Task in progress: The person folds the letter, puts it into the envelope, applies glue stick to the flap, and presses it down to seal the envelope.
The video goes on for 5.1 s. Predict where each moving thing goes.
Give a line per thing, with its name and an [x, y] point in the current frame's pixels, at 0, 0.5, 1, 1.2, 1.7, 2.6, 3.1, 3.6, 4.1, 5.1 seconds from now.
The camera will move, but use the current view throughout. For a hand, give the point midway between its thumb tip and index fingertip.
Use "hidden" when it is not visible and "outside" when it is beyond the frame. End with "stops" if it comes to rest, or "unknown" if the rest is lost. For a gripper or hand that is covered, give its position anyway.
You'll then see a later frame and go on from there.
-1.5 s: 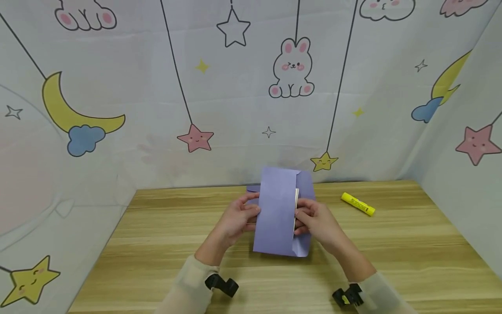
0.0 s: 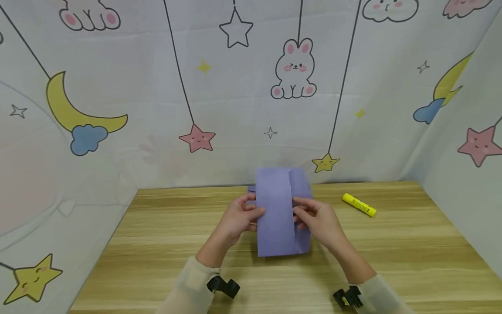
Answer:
purple envelope: [281, 212] [264, 194] [267, 192] [268, 193] [270, 198] [280, 235] [282, 241] stops
left hand: [260, 204] [249, 198] [253, 200] [247, 195] [232, 189] [239, 233] [241, 239] [241, 240] [233, 211] [237, 200]
right hand: [289, 204] [301, 195] [296, 202] [298, 201] [300, 199] [309, 227] [309, 234] [310, 234] [312, 226] [347, 198]

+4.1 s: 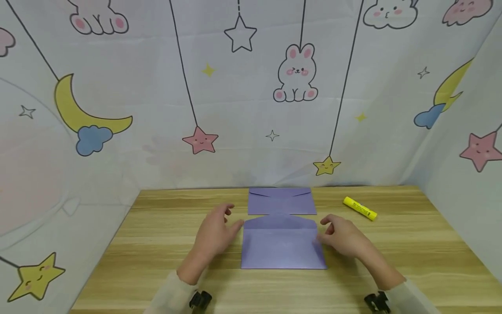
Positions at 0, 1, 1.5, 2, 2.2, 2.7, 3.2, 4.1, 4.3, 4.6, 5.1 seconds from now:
yellow glue stick: [362, 209] [362, 209] [355, 206] [337, 206] [326, 205] [303, 208] [289, 211] [281, 217] [280, 216] [276, 216] [275, 217]
yellow glue stick cap: [347, 201] [347, 201] [348, 201] [331, 192] [321, 191] [304, 192] [294, 199] [293, 207] [292, 208] [288, 209] [288, 211]
left hand: [235, 212] [239, 201] [241, 204] [246, 205] [249, 205] [264, 206] [275, 210] [279, 218] [277, 217] [273, 216] [273, 218]
right hand: [313, 229] [348, 201] [349, 208] [329, 200] [317, 200] [296, 201] [284, 208] [277, 214] stops

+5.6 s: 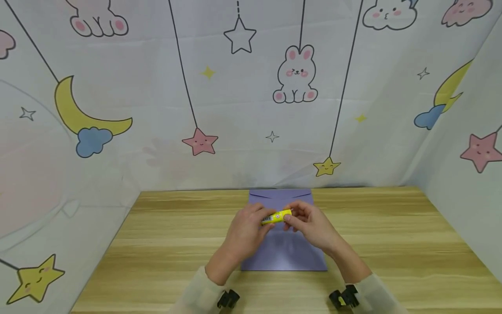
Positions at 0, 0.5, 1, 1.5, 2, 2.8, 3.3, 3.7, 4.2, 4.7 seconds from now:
yellow glue stick cap: [287, 213] [287, 213] [286, 214] [288, 213] [289, 214] [290, 216] [291, 215] [297, 207] [336, 200] [352, 205]
right hand: [278, 213] [280, 214] [280, 212] [280, 214] [280, 211] [280, 214] [282, 214] [290, 207] [326, 200] [344, 204]

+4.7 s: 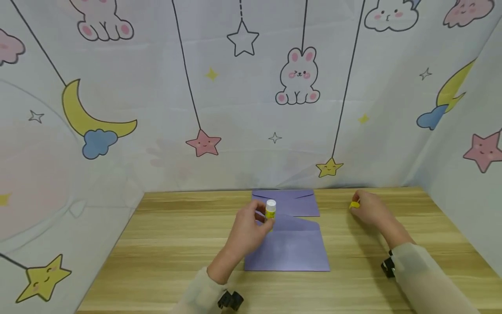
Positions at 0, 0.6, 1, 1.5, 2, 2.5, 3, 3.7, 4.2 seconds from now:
left hand: [267, 215] [264, 211] [263, 210] [261, 206] stops
right hand: [347, 204] [338, 195] [305, 200] [278, 211] [274, 216] stops

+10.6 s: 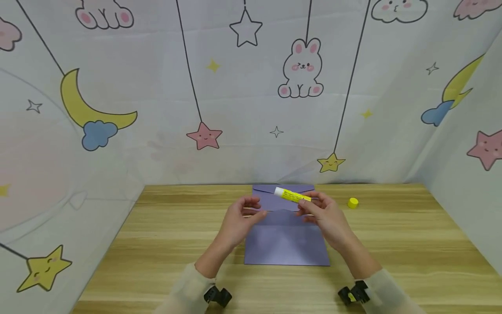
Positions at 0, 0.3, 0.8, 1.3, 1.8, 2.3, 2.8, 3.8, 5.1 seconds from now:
yellow glue stick: [293, 196] [300, 201] [305, 212] [298, 222] [294, 227] [283, 226] [274, 227] [294, 229] [298, 226]
left hand: [259, 206] [255, 221] [257, 237] stops
right hand: [295, 198] [301, 202] [302, 209] [291, 217] [286, 224] [275, 225] [266, 225] [286, 228] [289, 224]

